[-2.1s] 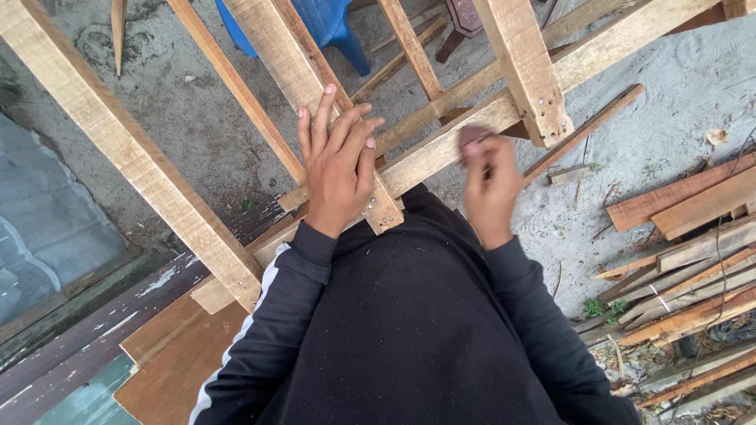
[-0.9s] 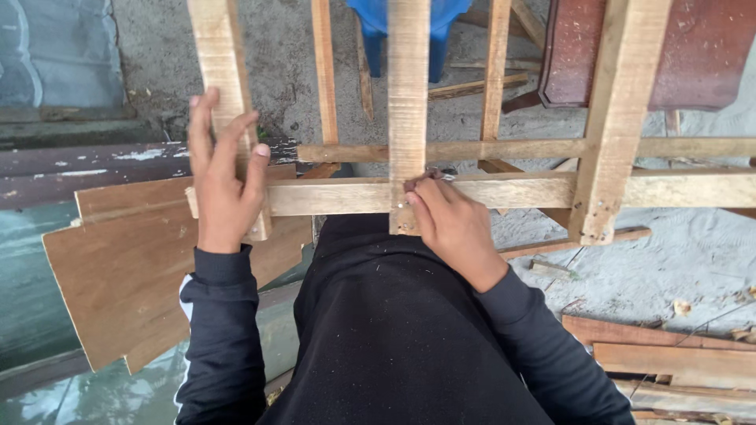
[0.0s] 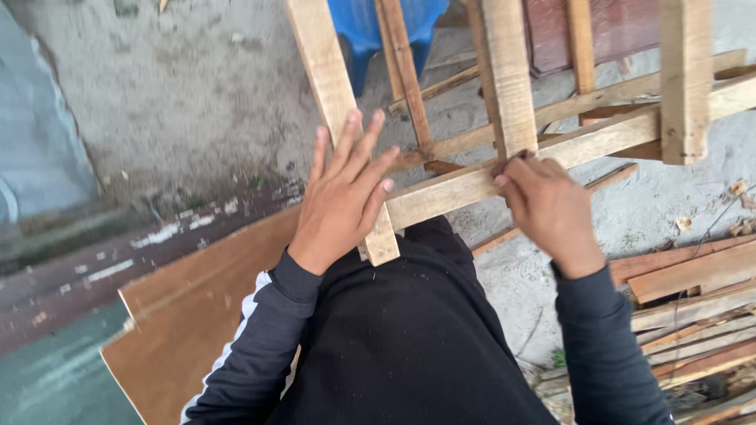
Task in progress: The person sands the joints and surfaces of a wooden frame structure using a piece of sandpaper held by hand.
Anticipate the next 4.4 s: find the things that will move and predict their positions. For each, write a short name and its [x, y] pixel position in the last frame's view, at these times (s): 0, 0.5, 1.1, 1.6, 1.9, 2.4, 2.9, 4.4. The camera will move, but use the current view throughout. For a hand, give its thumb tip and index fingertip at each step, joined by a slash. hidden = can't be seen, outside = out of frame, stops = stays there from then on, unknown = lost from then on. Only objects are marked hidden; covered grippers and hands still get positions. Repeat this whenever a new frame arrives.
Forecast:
piece of dark red sandpaper: [515, 162] [480, 167] [481, 173] [491, 174] [488, 173] [483, 165] [494, 136] hidden
left hand: [391, 182]/[397, 149] [401, 165]/[405, 150] [414, 179]/[393, 171] [426, 175]/[401, 176] [424, 173]/[398, 175] [416, 167]/[394, 168] [392, 163]/[376, 144] [411, 106]/[414, 90]
right hand: [499, 169]/[508, 173] [459, 177]/[467, 176] [466, 184]/[478, 174] [478, 175]/[487, 173] [475, 175]/[484, 173] [476, 170]/[486, 166] [474, 142]/[484, 140] [439, 148]/[441, 151]

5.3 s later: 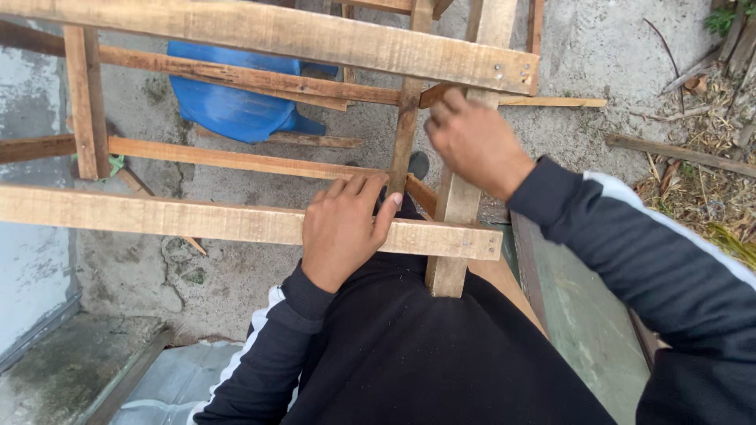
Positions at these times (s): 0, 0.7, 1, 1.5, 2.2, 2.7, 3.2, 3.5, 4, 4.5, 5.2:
piece of dark red sandpaper: hidden [448, 106] [458, 150] [460, 150] [450, 153] [454, 170] [491, 213] [470, 219] [437, 233] [472, 255] [444, 236]
left hand: [397, 199]/[383, 182] [392, 202]/[379, 188] [419, 211]/[411, 194] [434, 225]/[414, 218] [434, 220]/[410, 222] [431, 227]/[412, 220] [390, 223]/[373, 213] [390, 230]/[372, 221] [375, 226]/[364, 212] [379, 221]/[361, 212] [382, 224]/[362, 213]
right hand: [448, 157]/[444, 148] [448, 138]/[447, 123] [458, 155]/[462, 144] [465, 147]/[459, 154] [459, 150]/[444, 159] [467, 163]/[459, 178] [469, 226]/[480, 233] [485, 229]/[490, 241] [484, 194]/[493, 215] [481, 220]/[508, 238] [450, 208]/[470, 223]

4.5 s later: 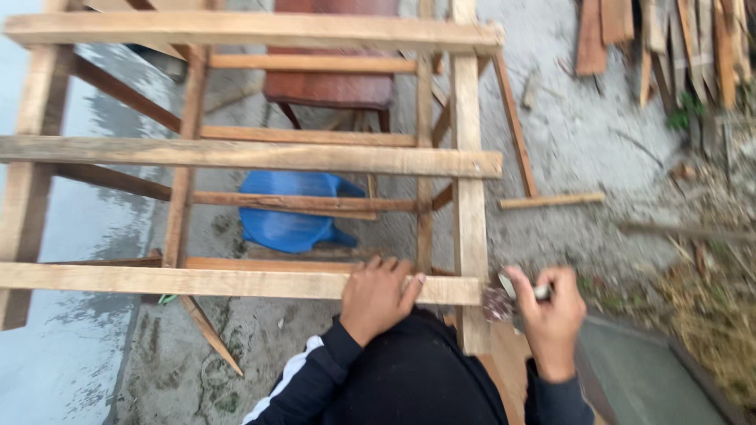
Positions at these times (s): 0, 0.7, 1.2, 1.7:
piece of dark red sandpaper: [501, 299] [474, 290] [461, 298] [488, 294]
left hand: [420, 277]/[404, 274] [423, 280]/[405, 276] [415, 289]/[409, 277] [375, 286]/[371, 270]
right hand: [502, 268]/[527, 281] [475, 265]/[494, 277] [460, 279]/[468, 271] [473, 288]/[487, 279]

